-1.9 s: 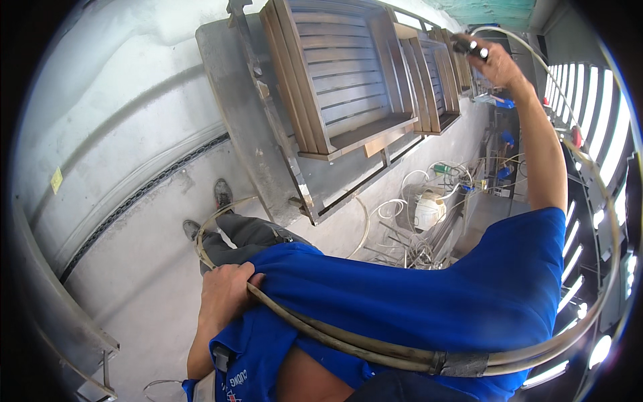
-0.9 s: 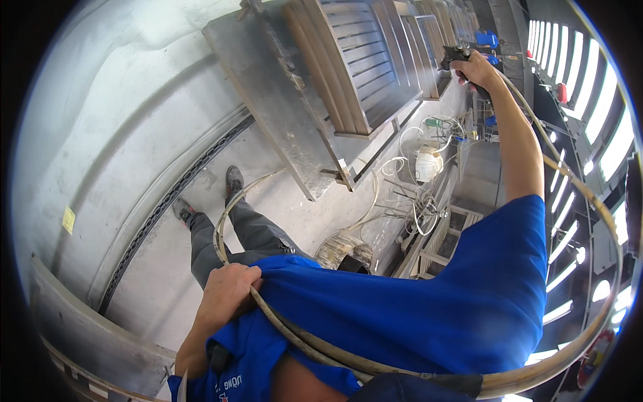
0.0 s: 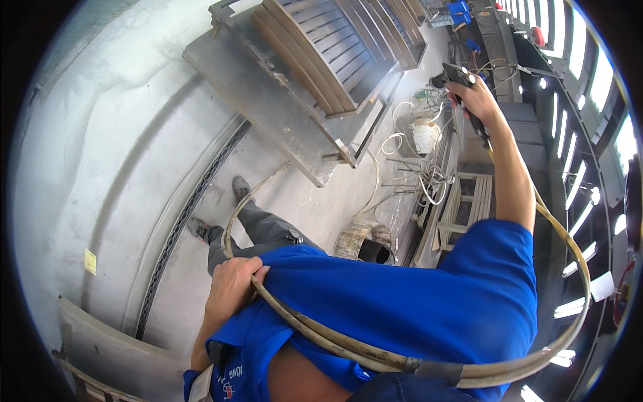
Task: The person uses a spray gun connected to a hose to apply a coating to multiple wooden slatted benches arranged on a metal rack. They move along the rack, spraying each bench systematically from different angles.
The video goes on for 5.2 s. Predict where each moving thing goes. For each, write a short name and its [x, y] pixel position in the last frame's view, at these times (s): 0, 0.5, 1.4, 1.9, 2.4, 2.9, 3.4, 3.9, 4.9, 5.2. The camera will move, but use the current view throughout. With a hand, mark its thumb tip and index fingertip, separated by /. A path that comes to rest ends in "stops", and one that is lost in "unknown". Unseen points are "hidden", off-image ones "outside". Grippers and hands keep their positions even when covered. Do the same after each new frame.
black spray gun: [457, 79] [415, 116] [345, 131] [339, 167] [358, 160] outside outside outside [377, 168] [358, 220]
beige taped spray hose: [438, 372] [412, 386] [364, 354] [348, 337] [417, 304] [361, 111] hidden hidden [356, 301] [318, 313]
left hand: [267, 270]/[254, 275] [242, 287]/[230, 293] [208, 314]/[198, 319] [169, 289]/[162, 295] [211, 170]/[192, 176] [143, 53]/[140, 53] [128, 42]/[125, 51] [143, 44]/[143, 49] [243, 180]/[231, 172] [220, 223]/[204, 223]
right hand: [451, 85]/[452, 87] [405, 110]/[406, 110] [337, 130]/[352, 116] [330, 169]/[349, 156] [344, 163]/[363, 150] outside outside outside [371, 173]/[373, 148] [352, 225]/[357, 202]

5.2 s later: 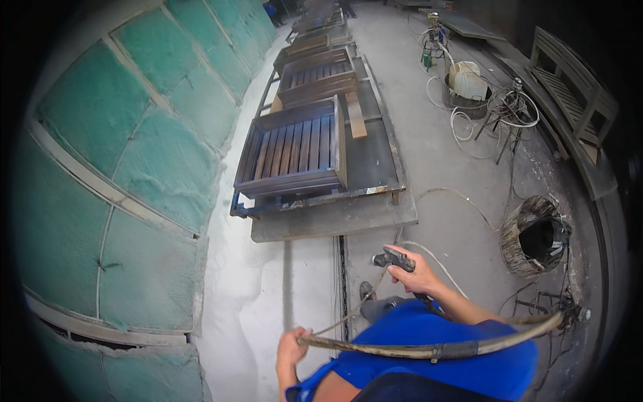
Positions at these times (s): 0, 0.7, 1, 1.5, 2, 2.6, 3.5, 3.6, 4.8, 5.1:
black spray gun: [395, 260] [475, 251] [516, 220] [484, 262] [438, 269] [464, 224] [522, 304] [522, 302] [400, 72] [339, 73]
beige taped spray hose: [457, 351] [543, 292] [588, 261] [584, 255] [495, 326] [509, 265] [504, 275] [508, 276] [480, 193] [416, 200]
left hand: [310, 332]/[304, 338] [420, 379]/[412, 381] [469, 367]/[465, 356] [477, 394]/[469, 396] outside [480, 309]/[475, 314] [534, 365]/[530, 370] [535, 365]/[530, 370] [468, 238]/[464, 251] [411, 228]/[413, 242]
right hand: [388, 271]/[382, 248] [479, 260]/[461, 241] [517, 229]/[505, 213] [488, 270]/[472, 260] [445, 279]/[421, 270] [465, 219]/[445, 229] [530, 305]/[507, 320] [529, 302]/[507, 316] [399, 75]/[397, 66] [336, 75]/[336, 66]

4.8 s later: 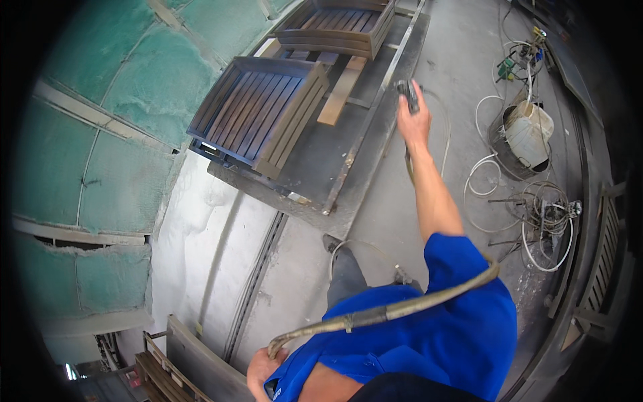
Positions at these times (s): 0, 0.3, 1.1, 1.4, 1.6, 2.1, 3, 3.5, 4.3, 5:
black spray gun: [409, 94] [326, 51] [357, 81] [358, 75] [390, 95] [417, 149] [305, 312] [290, 255] [271, 69] [276, 49]
beige taped spray hose: [367, 318] [294, 277] [312, 265] [332, 250] [368, 262] [388, 273] [349, 315] [365, 318] [485, 272] [492, 286]
left hand: [285, 353]/[282, 354] [246, 311]/[246, 318] [244, 283]/[243, 291] [270, 287]/[268, 295] [291, 292]/[288, 300] [310, 326]/[307, 330] [311, 371]/[311, 373] [305, 372]/[306, 373] [302, 360]/[310, 368] [310, 359]/[320, 367]
right hand: [402, 98]/[411, 81] [319, 54]/[327, 38] [351, 82]/[363, 69] [353, 79]/[363, 66] [384, 97]/[397, 83] [410, 153]/[416, 134] [309, 320]/[289, 306] [295, 266]/[277, 252] [270, 80]/[265, 67] [272, 57]/[270, 47]

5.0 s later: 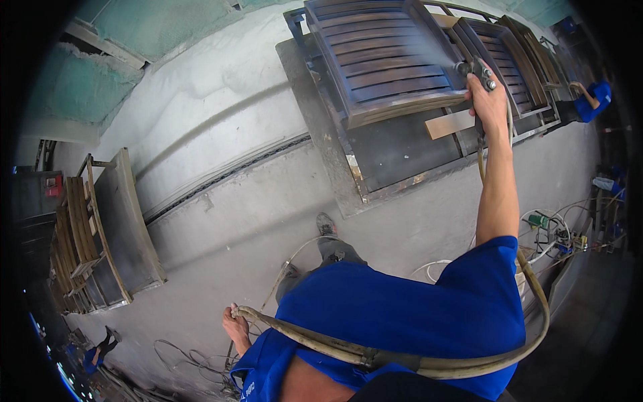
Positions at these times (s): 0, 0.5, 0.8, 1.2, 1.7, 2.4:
black spray gun: [476, 72] [469, 48] [419, 18] [352, 79] [218, 239] [175, 243]
beige taped spray hose: [396, 361] [374, 335] [379, 311] [284, 284] [273, 332] [211, 301]
left hand: [233, 303]/[235, 312] [222, 303]/[224, 310] [221, 318]/[223, 326] [230, 325]/[234, 328] [219, 374]/[223, 374] [175, 334]/[170, 328]
right hand: [467, 76]/[472, 61] [460, 47]/[468, 37] [412, 21]/[419, 8] [344, 86]/[348, 61] [208, 240]/[204, 220] [167, 246]/[168, 230]

